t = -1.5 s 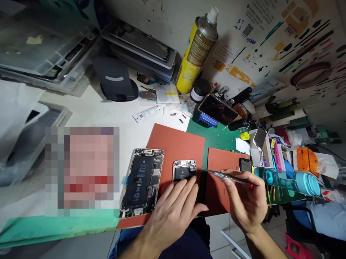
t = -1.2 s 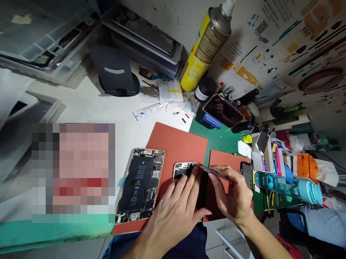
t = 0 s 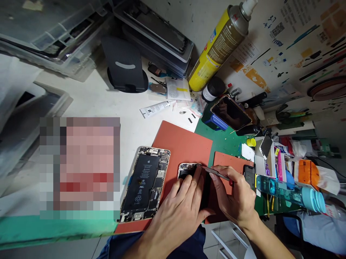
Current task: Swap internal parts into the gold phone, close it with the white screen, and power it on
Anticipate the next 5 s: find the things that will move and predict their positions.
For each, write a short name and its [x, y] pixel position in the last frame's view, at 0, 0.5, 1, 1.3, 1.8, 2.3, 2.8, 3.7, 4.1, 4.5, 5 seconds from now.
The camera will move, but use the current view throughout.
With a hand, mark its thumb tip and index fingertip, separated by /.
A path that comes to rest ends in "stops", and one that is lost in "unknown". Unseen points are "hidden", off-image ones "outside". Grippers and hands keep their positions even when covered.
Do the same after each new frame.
silver precision screwdriver with red cap: [217, 173] [216, 172] [217, 171] [217, 171] [217, 171] [217, 172] [219, 173] [233, 156] [231, 182] [225, 200] [230, 208]
left hand: [211, 206]/[200, 183] [212, 207]/[203, 179] [212, 206]/[202, 179] [212, 206]/[202, 179] [211, 205]/[202, 179] [211, 205]/[202, 179] [211, 204]/[202, 179] [211, 210]/[205, 186] [193, 204]/[198, 198] [194, 205]/[201, 202] [197, 205]/[201, 202]
right hand: [217, 176]/[215, 174] [212, 172]/[211, 171] [213, 167]/[211, 170] [211, 167]/[209, 169] [210, 168]/[208, 171] [209, 166]/[211, 173] [213, 166]/[217, 173] [230, 152]/[235, 156] [236, 181]/[241, 181] [230, 201]/[233, 200] [233, 210]/[239, 208]

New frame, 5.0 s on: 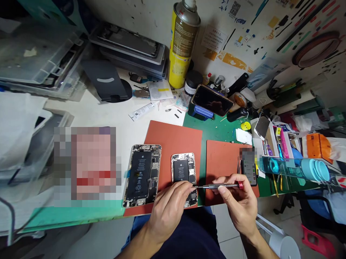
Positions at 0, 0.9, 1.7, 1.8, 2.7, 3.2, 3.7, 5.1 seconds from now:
silver precision screwdriver with red cap: [218, 186] [220, 185] [213, 163] [212, 163] [204, 159] [207, 157] [213, 176] [212, 179]
left hand: [189, 188]/[192, 185] [191, 190]/[193, 184] [202, 194]/[195, 180] [202, 194]/[195, 180] [202, 195]/[195, 180] [198, 190]/[195, 180] [188, 182]/[190, 179] [187, 183]/[191, 183]
right hand: [221, 187]/[227, 185] [222, 186]/[229, 184] [210, 166]/[212, 163] [209, 165]/[211, 162] [202, 161]/[197, 158] [204, 160]/[206, 155] [215, 179]/[220, 173] [213, 181]/[218, 175]

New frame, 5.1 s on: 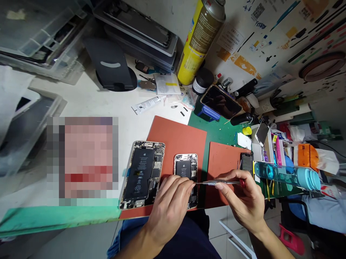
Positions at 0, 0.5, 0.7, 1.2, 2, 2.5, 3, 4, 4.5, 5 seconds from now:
silver precision screwdriver with red cap: [218, 183] [218, 181] [218, 180] [219, 179] [216, 163] [214, 163] stops
left hand: [190, 185]/[195, 185] [190, 186]/[195, 187] [190, 186]/[195, 187] [192, 186]/[195, 185] [198, 188]/[197, 184] stops
right hand: [218, 185]/[225, 179] [220, 184]/[227, 178] [220, 182]/[227, 178] [221, 180]/[227, 176] [213, 165]/[216, 161] [212, 165]/[213, 160] [207, 160]/[206, 160] [206, 161]/[206, 162] [206, 160]/[205, 163] [207, 158]/[207, 165]

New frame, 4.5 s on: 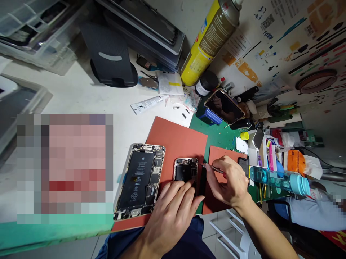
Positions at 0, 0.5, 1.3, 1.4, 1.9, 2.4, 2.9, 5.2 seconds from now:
silver precision screwdriver with red cap: [216, 169] [217, 170] [217, 166] [216, 166] [218, 167] [218, 166] [229, 162] [205, 183]
left hand: [199, 195]/[197, 190] [199, 195]/[197, 190] [199, 194]/[197, 189] [199, 195]/[197, 189] [198, 195]/[197, 190] [198, 194]/[197, 189] [197, 195]/[198, 190] [196, 213]/[202, 220]
right hand: [210, 166]/[210, 170] [211, 165]/[212, 172] [211, 164]/[215, 166] [211, 164]/[214, 167] [212, 162]/[214, 167] [212, 161]/[213, 168] [226, 158]/[229, 160] unknown

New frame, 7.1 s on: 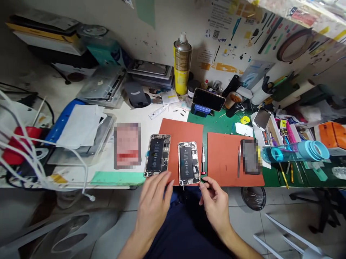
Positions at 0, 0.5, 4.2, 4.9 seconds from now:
silver precision screwdriver with red cap: [203, 158] [203, 158] [203, 158] [210, 153]
white phone screen assembly: hidden hidden [154, 168] [159, 161]
left hand: [171, 183]/[173, 171] [180, 189]/[185, 179] [159, 172]/[152, 153] [179, 176]/[155, 148]
right hand: [201, 183]/[201, 180] [200, 179]/[198, 181] [211, 167]/[210, 170] [211, 159]/[211, 162]

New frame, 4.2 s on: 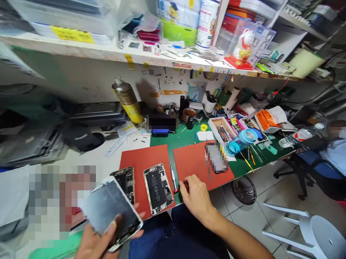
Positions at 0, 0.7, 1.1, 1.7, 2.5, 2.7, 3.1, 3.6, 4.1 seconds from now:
silver precision screwdriver with red cap: [173, 178] [177, 169] [199, 153] [196, 156] stops
white phone screen assembly: [110, 212] [114, 202] [115, 201] [124, 190] [124, 194] [125, 193] [123, 191] [125, 191] [126, 190]
left hand: [114, 214]/[109, 197] [138, 208]/[111, 189] [140, 208]/[113, 187] [140, 197]/[123, 181] [152, 206]/[124, 190] [151, 206]/[125, 189] [142, 203]/[121, 182] [149, 209]/[127, 185] [148, 207]/[127, 184]
right hand: [182, 183]/[183, 186] [181, 175]/[182, 178] [202, 155]/[203, 158] [177, 187]/[176, 194] [151, 201]/[148, 214] [150, 201]/[147, 214] [155, 203]/[152, 202] [154, 204]/[153, 203] [152, 205]/[152, 202]

